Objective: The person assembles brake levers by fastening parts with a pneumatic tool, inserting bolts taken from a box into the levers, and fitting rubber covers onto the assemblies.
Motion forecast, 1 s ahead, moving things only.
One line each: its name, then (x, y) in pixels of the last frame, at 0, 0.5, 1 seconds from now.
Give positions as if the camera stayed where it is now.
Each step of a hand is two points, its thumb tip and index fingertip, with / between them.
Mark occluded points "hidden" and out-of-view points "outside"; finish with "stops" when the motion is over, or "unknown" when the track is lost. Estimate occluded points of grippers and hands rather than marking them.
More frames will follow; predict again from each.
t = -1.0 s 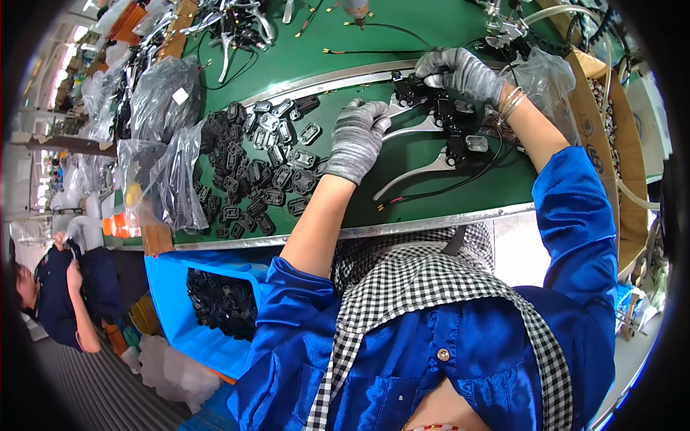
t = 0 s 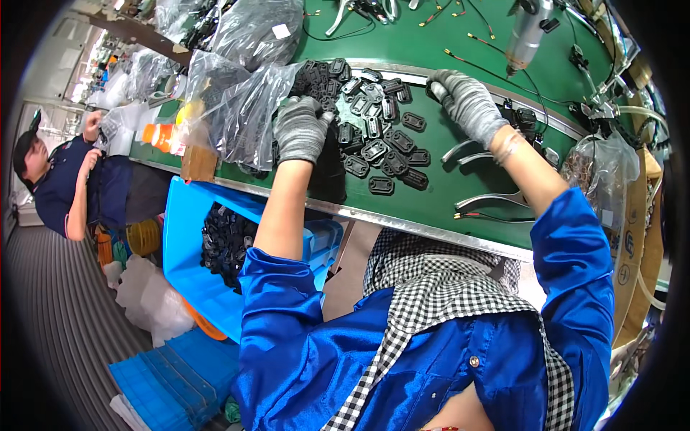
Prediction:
small black rubber cover: hidden (475, 129) (519, 150)
left hand: (328, 115)/(313, 109) (476, 145)/(475, 120) (516, 159)/(518, 136)
right hand: (432, 90)/(429, 88) (493, 122)/(477, 119) (532, 160)/(529, 140)

